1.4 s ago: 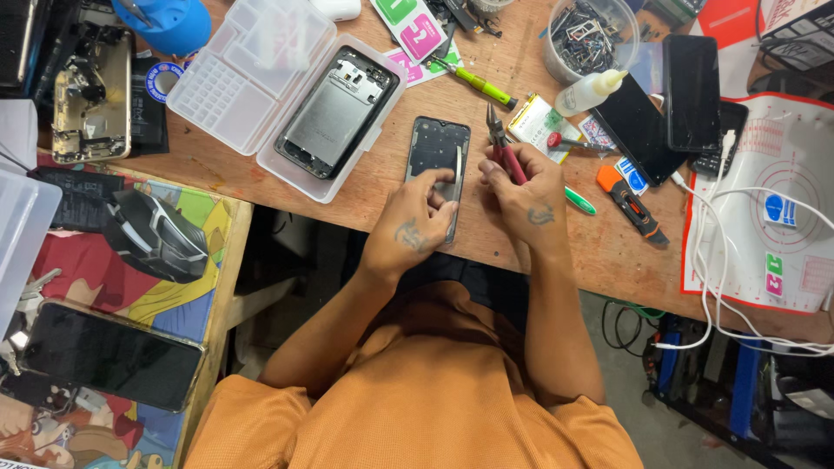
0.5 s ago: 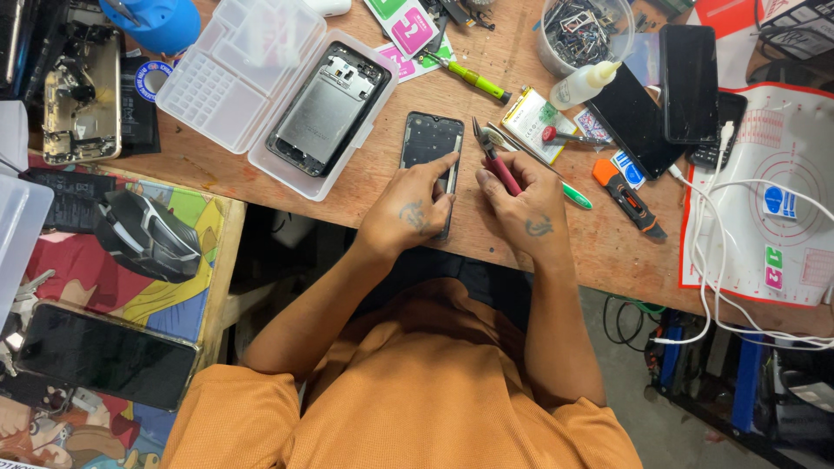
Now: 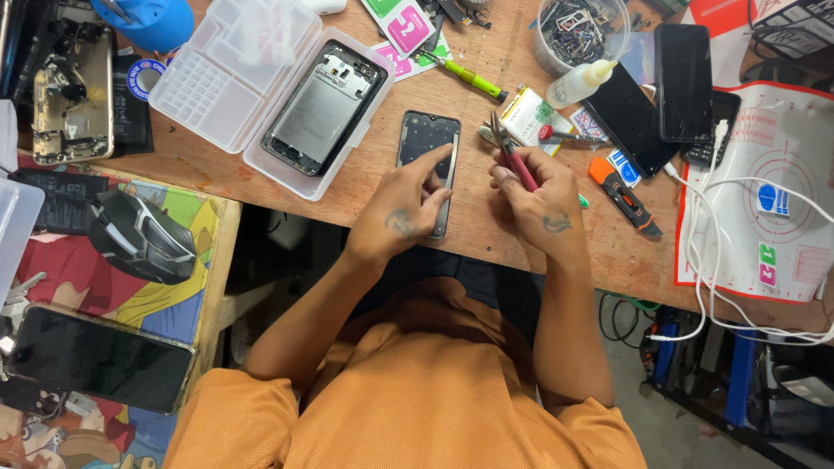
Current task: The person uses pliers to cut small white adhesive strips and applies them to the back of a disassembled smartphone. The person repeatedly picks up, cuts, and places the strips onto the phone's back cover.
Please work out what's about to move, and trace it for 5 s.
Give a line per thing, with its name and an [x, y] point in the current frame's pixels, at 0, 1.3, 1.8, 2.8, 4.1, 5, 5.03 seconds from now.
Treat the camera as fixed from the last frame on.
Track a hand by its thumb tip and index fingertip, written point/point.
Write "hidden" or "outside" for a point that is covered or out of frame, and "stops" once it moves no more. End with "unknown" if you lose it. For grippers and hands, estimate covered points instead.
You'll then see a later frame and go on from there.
long white adhesive strip: [452, 162] [454, 185] [468, 157] [470, 165] [473, 170] stops
left hand: [448, 192]/[450, 144] [446, 161]/[450, 148] [459, 175]/[466, 165] [465, 188]/[467, 190] stops
right hand: [497, 169]/[497, 159] [471, 186]/[478, 169] [468, 169]/[482, 152] [477, 182]/[491, 145] [474, 183]/[489, 149] [476, 180]/[496, 146] [477, 181]/[496, 146]

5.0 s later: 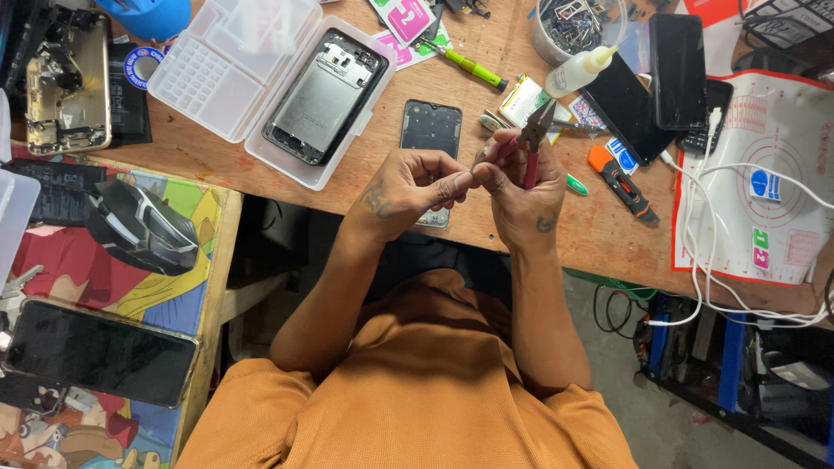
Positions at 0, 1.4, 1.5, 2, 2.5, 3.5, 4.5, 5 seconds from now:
red-handled cutting pliers: [529, 143] [545, 127] [544, 127] [546, 129] [549, 130] [556, 130] [485, 174] [481, 174]
long white adhesive strip: [480, 159] [474, 162] [474, 163] [474, 160] [474, 160] [479, 152] [453, 132] [460, 135]
left hand: [464, 180]/[470, 183] [469, 176]/[469, 170] [468, 175]/[467, 171] [462, 172]/[462, 174] [460, 169]/[456, 178] [460, 155]/[458, 148] [457, 127]/[460, 131] [456, 132]/[456, 138]
right hand: [480, 171]/[499, 135] [503, 146]/[513, 126] [502, 146]/[512, 125] [504, 146]/[514, 125] [501, 148]/[516, 126] [512, 146]/[528, 126] [467, 197]/[479, 161] [465, 185]/[473, 165]

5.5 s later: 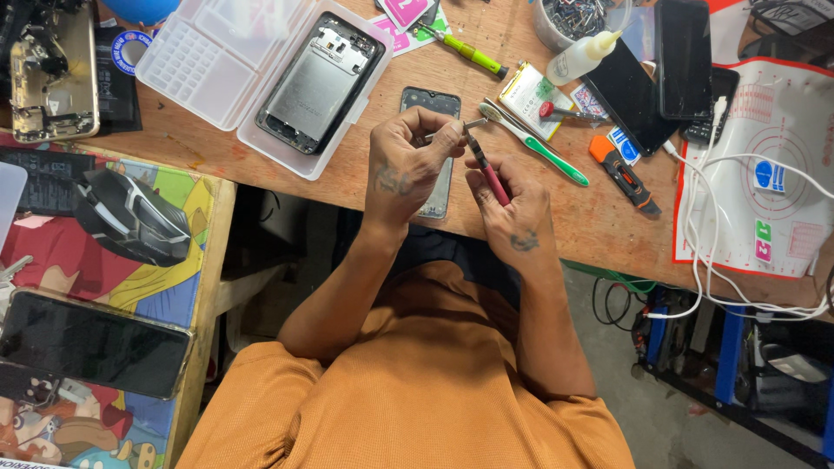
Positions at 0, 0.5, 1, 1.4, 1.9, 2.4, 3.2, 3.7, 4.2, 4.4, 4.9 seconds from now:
long white adhesive strip: [464, 126] [466, 124] [456, 127] [453, 129] [446, 123] [446, 130] [444, 128] [444, 129] stops
right hand: [468, 174]/[472, 163] [469, 171]/[472, 162] [465, 171]/[467, 162] [465, 174]/[466, 166] [462, 168]/[472, 176] [470, 175]/[473, 187] [478, 179]/[465, 187] [477, 177]/[467, 185] [478, 170]/[474, 175] [474, 170]/[475, 197] [476, 168]/[478, 198]

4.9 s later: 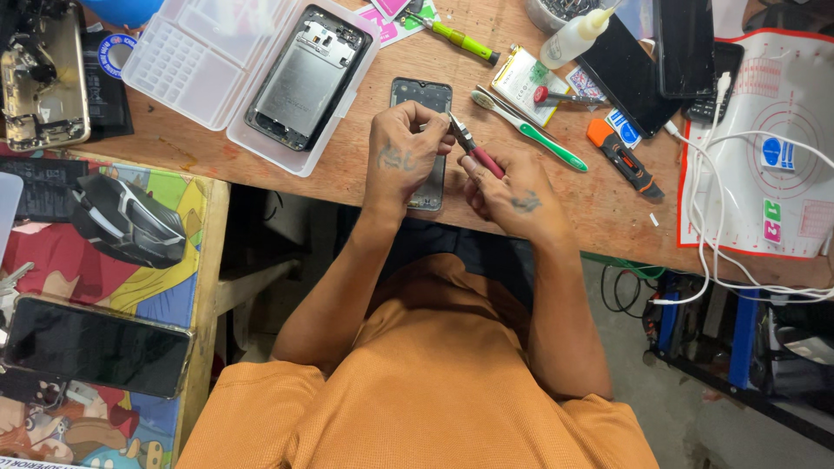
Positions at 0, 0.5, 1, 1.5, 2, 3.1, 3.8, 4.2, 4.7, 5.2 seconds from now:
red-handled cutting pliers: [476, 150] [480, 151] [505, 162] [499, 167] [491, 161] [495, 165] [491, 164] [484, 161] stops
long white adhesive strip: [437, 124] [440, 125] [449, 124] [459, 123] [467, 129] stops
left hand: [447, 112]/[447, 127] [448, 115]/[447, 130] [447, 115]/[455, 117] [454, 118]/[453, 114] [458, 118]/[457, 117] [454, 132]/[457, 117] [462, 123]/[460, 137] stops
right hand: [464, 159]/[467, 189] [468, 158]/[464, 179] [502, 177]/[492, 179] [492, 175]/[488, 191] [481, 172]/[485, 166] [487, 176]/[494, 159] [480, 173]/[480, 171] [488, 158]/[477, 191] stops

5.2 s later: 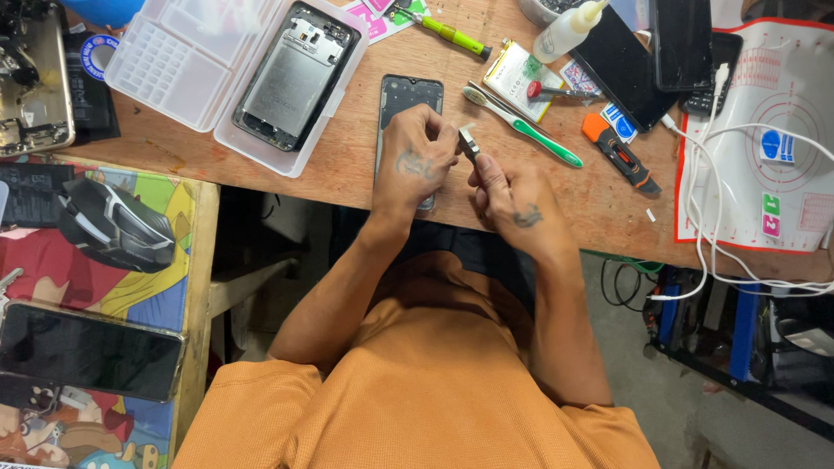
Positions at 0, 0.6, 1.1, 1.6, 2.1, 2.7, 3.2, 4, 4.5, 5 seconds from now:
left hand: [456, 116]/[453, 138] [458, 119]/[453, 137] [458, 120]/[452, 139] [460, 124]/[454, 144] [454, 117]/[455, 118] [451, 105]/[454, 116] [449, 104]/[452, 109] [455, 119]/[462, 124] stops
right hand: [482, 157]/[474, 194] [485, 158]/[475, 187] [485, 157]/[470, 186] [487, 154]/[473, 186] [500, 156]/[478, 180] [494, 170]/[472, 176] [492, 171]/[467, 176] [508, 164]/[470, 169] stops

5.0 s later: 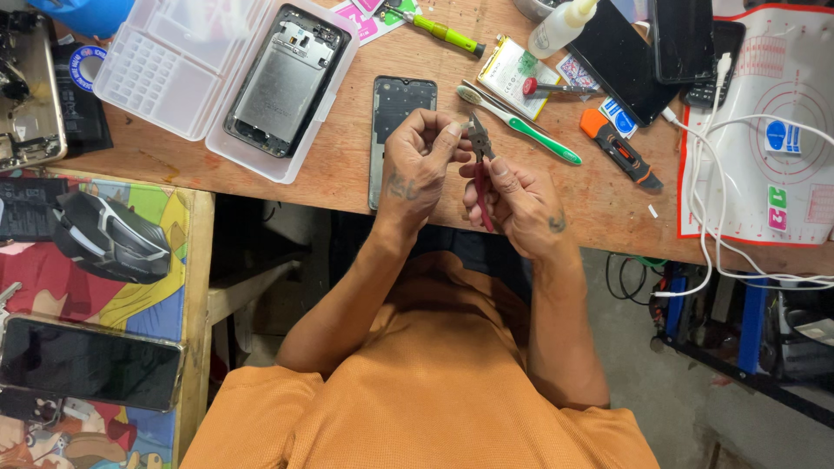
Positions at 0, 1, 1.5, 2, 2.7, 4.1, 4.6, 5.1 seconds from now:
red-handled cutting pliers: [482, 165] [496, 165] [500, 180] [515, 176] [543, 179] [451, 21] [444, 46] [444, 46]
small white strip offcut: [653, 211] [653, 211] [653, 211] [653, 211] [653, 211] [653, 211] [640, 206] [628, 202]
left hand: [458, 124]/[460, 127] [446, 121]/[453, 125] [466, 140]/[459, 139] [478, 159]/[511, 140] [485, 137]/[493, 135] [381, 145]/[380, 136] [455, 174]/[452, 168] [504, 181]/[501, 173]
right hand: [501, 160]/[468, 174] [510, 158]/[481, 177] [515, 176]/[490, 189] [524, 184]/[510, 192] [538, 190]/[542, 164] [439, 30]/[451, 2] [606, 185]/[611, 172] [630, 207]/[638, 205]

